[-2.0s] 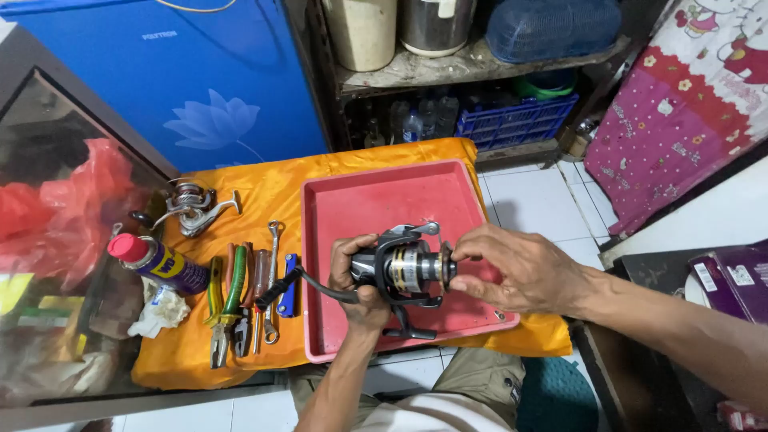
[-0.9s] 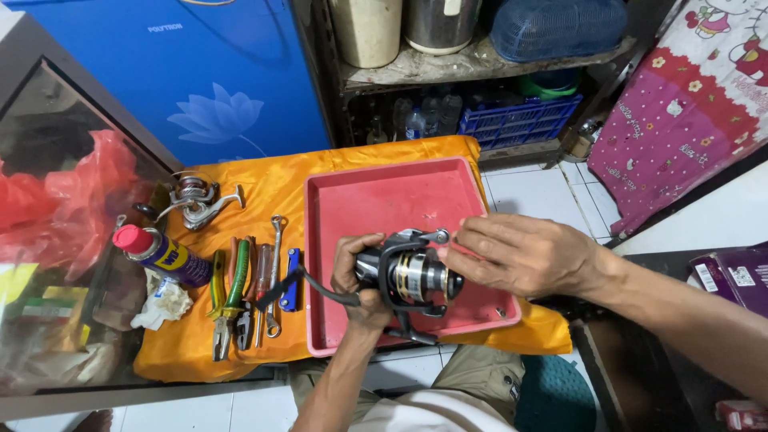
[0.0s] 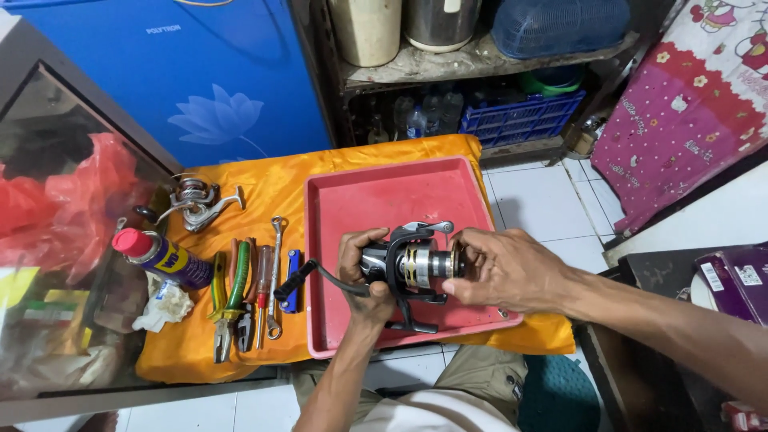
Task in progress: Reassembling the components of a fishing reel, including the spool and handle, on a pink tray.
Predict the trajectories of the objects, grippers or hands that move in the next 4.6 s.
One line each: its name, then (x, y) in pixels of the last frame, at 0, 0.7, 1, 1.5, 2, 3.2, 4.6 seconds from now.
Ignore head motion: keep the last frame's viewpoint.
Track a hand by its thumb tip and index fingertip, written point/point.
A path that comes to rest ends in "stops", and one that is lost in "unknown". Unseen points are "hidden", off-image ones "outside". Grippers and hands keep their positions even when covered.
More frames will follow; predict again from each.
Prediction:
black and silver spinning fishing reel: (406, 265) (398, 266) (401, 267) (396, 264) (394, 261) (426, 243) (458, 229)
left hand: (384, 295)/(385, 232) (365, 286)/(377, 230) (383, 297)/(377, 232) (361, 287)/(373, 229) (346, 279)/(372, 230) (384, 257)/(409, 248) (385, 287)/(386, 297)
right hand: (452, 297)/(458, 271) (450, 280)/(427, 247) (450, 280)/(451, 268) (447, 284)/(425, 248) (452, 268)/(445, 253) (446, 323)/(435, 323) (495, 288)/(478, 308)

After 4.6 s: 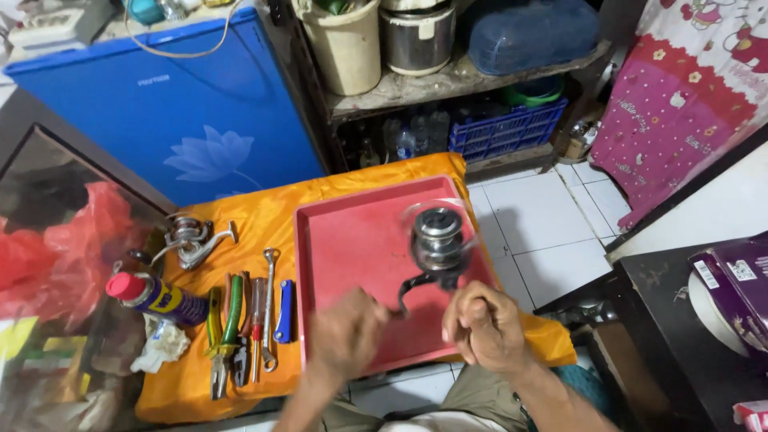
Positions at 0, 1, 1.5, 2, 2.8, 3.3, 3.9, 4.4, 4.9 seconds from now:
black and silver spinning fishing reel: (439, 248) (397, 252) (424, 265) (421, 263) (444, 253) (419, 256) (449, 243) (457, 238) (462, 238)
left hand: (374, 310)/(377, 319) (349, 268)/(317, 289) (360, 267)/(340, 272) (355, 262)/(345, 257) (398, 305)/(384, 299) (362, 266)/(347, 268) (368, 277)/(364, 279) (380, 301)/(379, 310) (401, 320)/(378, 328)
right hand: (476, 304)/(464, 325) (441, 322)/(419, 316) (483, 304)/(476, 338) (471, 321)/(468, 353) (467, 303)/(474, 338) (467, 314)/(468, 348) (508, 320)/(495, 349) (500, 299)/(490, 331) (488, 295)/(484, 327)

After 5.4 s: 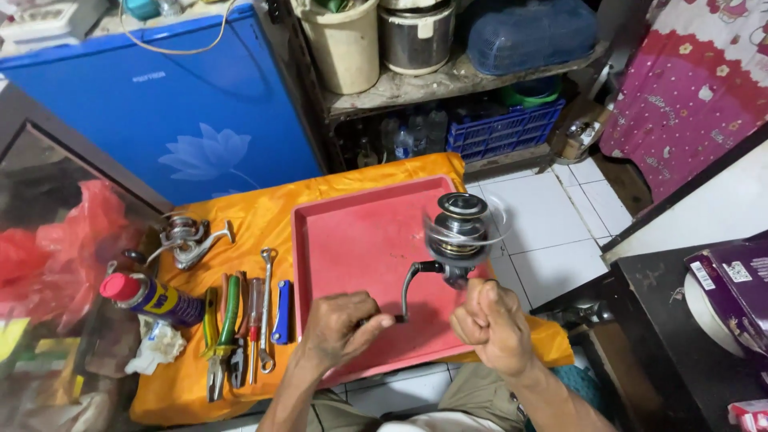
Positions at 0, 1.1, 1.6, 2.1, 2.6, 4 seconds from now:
black and silver spinning fishing reel: (458, 238) (439, 255) (439, 249) (439, 257) (434, 253) (434, 264)
left hand: (391, 318)/(364, 327) (366, 302)/(345, 316) (358, 290)/(349, 308) (356, 281)/(346, 304) (350, 267)/(338, 291) (342, 258)/(332, 280)
right hand: (491, 292)/(483, 323) (474, 305)/(474, 338) (476, 308)/(475, 341) (476, 311)/(473, 345) (479, 313)/(476, 346) (478, 327)/(476, 357)

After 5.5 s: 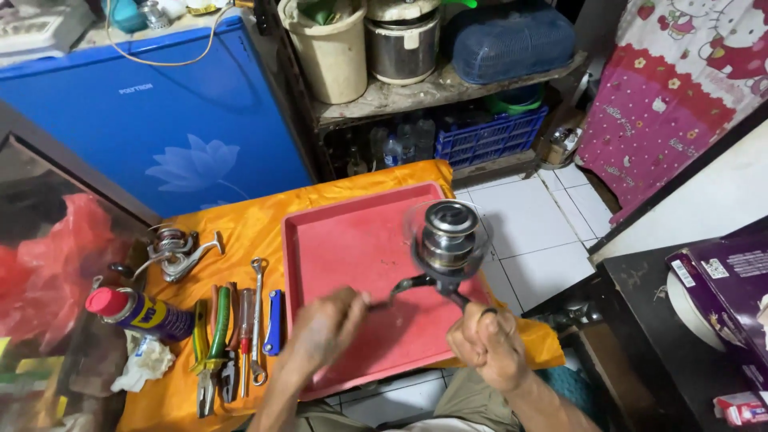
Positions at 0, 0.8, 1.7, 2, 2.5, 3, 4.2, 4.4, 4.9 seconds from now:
black and silver spinning fishing reel: (448, 247) (431, 287) (455, 320) (470, 281) (410, 279) (417, 283) (457, 285) (437, 279) (459, 258)
left hand: (365, 300)/(356, 320) (323, 295)/(330, 309) (345, 238)/(350, 263) (377, 295)/(358, 326) (322, 235)/(330, 274) (326, 245)/(342, 279) (382, 316)/(374, 328) (378, 316)/(365, 306) (398, 322)/(390, 317)
right hand: (487, 320)/(478, 350) (446, 409)/(450, 391) outside/(462, 406) (460, 418)/(456, 374) (432, 364)/(437, 379) (427, 362)/(441, 379) (465, 370)/(468, 378) (447, 369)/(457, 377) (468, 348)/(470, 362)

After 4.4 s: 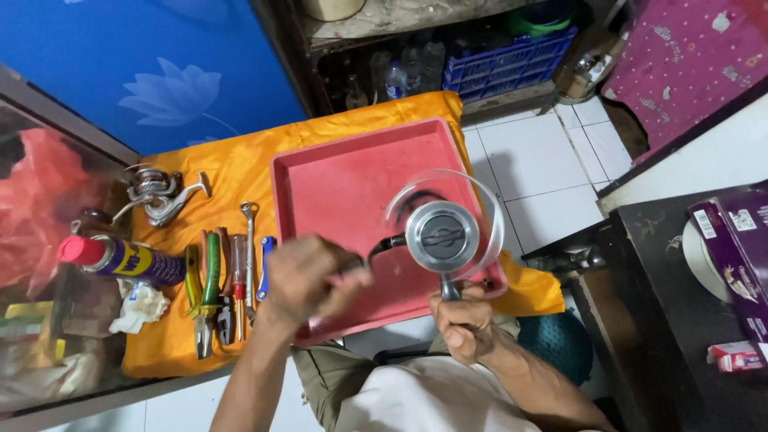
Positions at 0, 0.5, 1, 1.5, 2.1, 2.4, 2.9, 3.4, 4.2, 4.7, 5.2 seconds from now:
black and silver spinning fishing reel: (437, 235) (463, 211) (475, 219) (476, 235) (413, 233) (421, 214) (428, 221) (427, 234) (447, 255) (447, 266) (471, 239)
left hand: (370, 277)/(357, 264) (393, 282)/(385, 274) (393, 273)/(385, 276) (390, 246)/(387, 243) (332, 230)/(331, 213) (352, 259)/(351, 245) (340, 217)/(333, 216) (348, 216)/(346, 207) (380, 251)/(376, 261) (355, 204)/(358, 208) (395, 261)/(388, 251)
right hand: (444, 332)/(454, 335) (469, 311)/(469, 320) (477, 321)/(475, 327) (500, 352)/(488, 350) (447, 331)/(448, 341) (460, 316)/(458, 326) (463, 316)/(465, 331) (450, 343)/(455, 340) (450, 335)/(451, 325) (457, 351)/(454, 336) (495, 267)/(491, 282)

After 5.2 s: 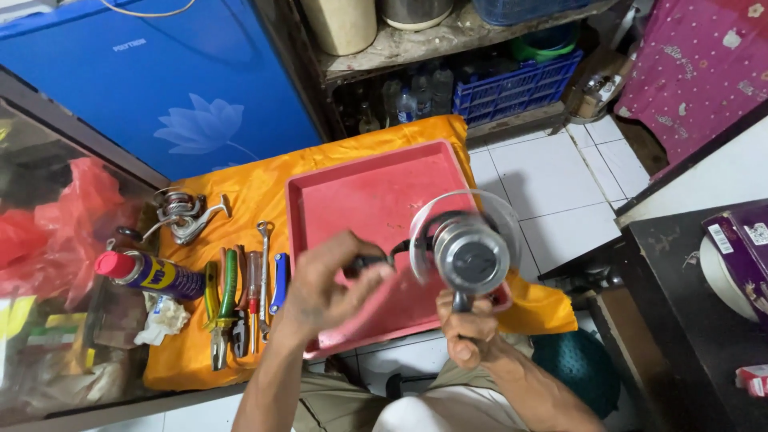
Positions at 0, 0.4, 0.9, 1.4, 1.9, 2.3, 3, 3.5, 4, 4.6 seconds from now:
black and silver spinning fishing reel: (463, 251) (471, 256) (446, 267) (437, 271) (463, 242) (455, 260) (431, 240) (474, 209) (475, 215) (470, 228)
left hand: (389, 271)/(384, 264) (387, 264)/(384, 272) (359, 223)/(351, 244) (344, 238)/(343, 271) (374, 280)/(370, 307) (364, 255)/(364, 278) (349, 268)/(351, 294) (306, 314)/(267, 261) (314, 287)/(286, 257) (383, 278)/(388, 257)
right hand: (489, 279)/(487, 294) (486, 345)/(469, 347) (457, 366)/(458, 356) (440, 368)/(449, 364) (460, 341)/(461, 340) (472, 368)/(463, 357) (449, 339)/(450, 346) (476, 299)/(477, 320) (487, 300)/(478, 319) (481, 338)/(478, 344)

